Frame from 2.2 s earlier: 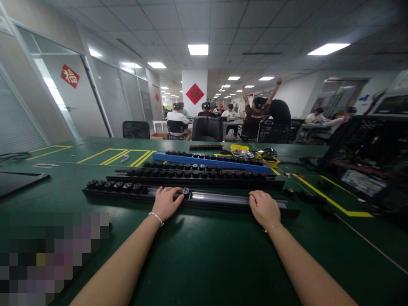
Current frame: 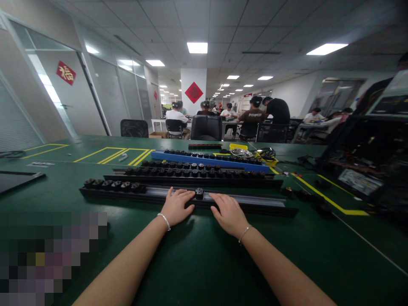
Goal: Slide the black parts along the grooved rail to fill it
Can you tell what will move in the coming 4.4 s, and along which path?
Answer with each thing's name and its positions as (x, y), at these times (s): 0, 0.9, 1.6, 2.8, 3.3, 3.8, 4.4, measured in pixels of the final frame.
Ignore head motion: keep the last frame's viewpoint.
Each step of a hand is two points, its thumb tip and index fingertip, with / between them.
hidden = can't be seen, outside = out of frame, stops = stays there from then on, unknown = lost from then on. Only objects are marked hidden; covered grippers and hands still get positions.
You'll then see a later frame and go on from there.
small black plastic part: (200, 193) (202, 194) (205, 194) (211, 194) (214, 195) (216, 195) (219, 196)
right hand: (213, 207)/(210, 196) (209, 209)/(206, 199) (211, 208)/(208, 200) (217, 207)/(214, 200) (220, 206)/(217, 201) (221, 206)/(218, 202) (223, 204)/(222, 204)

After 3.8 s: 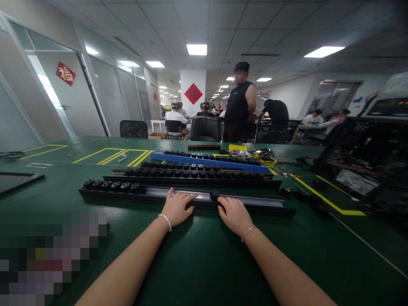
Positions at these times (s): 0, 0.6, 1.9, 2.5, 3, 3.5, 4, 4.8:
small black plastic part: (215, 196) (218, 196) (224, 196) (227, 197) (229, 197) (233, 198) (236, 198) (239, 198)
right hand: (220, 206)/(217, 203) (222, 205)/(221, 204) (226, 203)/(228, 206) (226, 198)/(228, 193) (227, 198)/(229, 195) (231, 198)/(232, 197) (233, 198)/(235, 197) (237, 198)/(239, 197)

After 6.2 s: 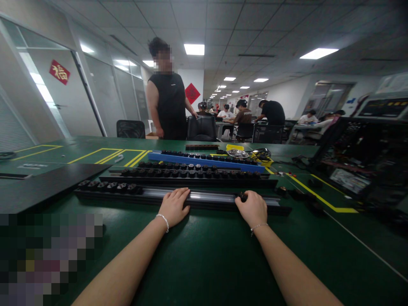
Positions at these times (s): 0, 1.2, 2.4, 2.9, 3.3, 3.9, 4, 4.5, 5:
small black plastic part: (243, 197) (250, 197) (257, 198) (259, 197) (260, 197) (264, 197) (265, 197) (269, 197) (272, 197)
right hand: (240, 197)/(242, 198) (246, 197)/(251, 197) (252, 196)/(258, 197) (254, 196)/(260, 197) (255, 196)/(262, 197) (259, 196)/(266, 197) (260, 196)/(267, 197) (263, 196)/(271, 197) (265, 196)/(273, 196)

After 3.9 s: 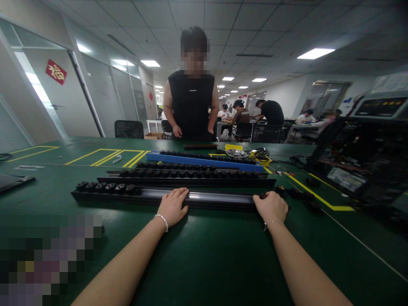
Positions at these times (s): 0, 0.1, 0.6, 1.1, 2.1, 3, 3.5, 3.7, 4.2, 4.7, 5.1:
small black plastic part: (263, 196) (264, 196) (267, 196) (270, 196) (277, 196) (283, 198) (286, 198) (287, 198) (301, 200) (304, 203) (309, 201)
left hand: (186, 206)/(189, 191) (186, 205)/(189, 191) (186, 205)/(189, 191) (186, 205)/(189, 191) (186, 205)/(189, 191) (186, 206)/(189, 191) (186, 206)/(189, 191) (186, 206)/(189, 191) (186, 206)/(189, 191) (187, 204)/(188, 191) (164, 188)/(162, 180)
right hand: (258, 196)/(265, 196) (258, 195)/(265, 196) (261, 195)/(270, 196) (264, 195)/(272, 195) (270, 194)/(279, 195) (275, 196)/(283, 197) (278, 197)/(284, 197) (279, 197)/(285, 198) (293, 199)/(300, 199) (297, 203)/(306, 203) (302, 197)/(314, 201)

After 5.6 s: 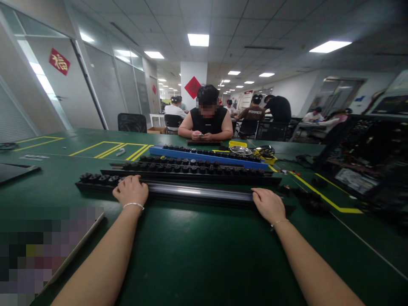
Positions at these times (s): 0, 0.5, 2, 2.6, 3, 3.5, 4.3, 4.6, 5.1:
small black plastic part: (134, 181) (135, 182) (140, 182) (143, 182) (144, 182) (147, 182) (149, 184) (151, 184) (153, 183)
left hand: (142, 183)/(140, 178) (140, 182)/(132, 177) (143, 182)/(137, 178) (146, 183)/(140, 178) (147, 183)/(141, 178) (152, 183)/(145, 178) (154, 184)/(148, 184) (156, 184)/(150, 186) (159, 185)/(152, 186)

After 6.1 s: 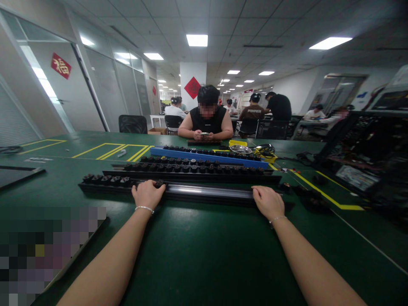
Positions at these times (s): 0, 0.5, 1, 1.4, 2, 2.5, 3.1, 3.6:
small black plastic part: (159, 184) (160, 184) (163, 184) (165, 184) (167, 184) (169, 185) (171, 185) (173, 185)
left hand: (164, 185)/(157, 186) (166, 185)/(158, 186) (169, 185)/(161, 186) (171, 186)/(163, 187) (173, 186)/(165, 187) (174, 186)/(167, 187) (176, 186)/(168, 187) (177, 187)/(170, 187)

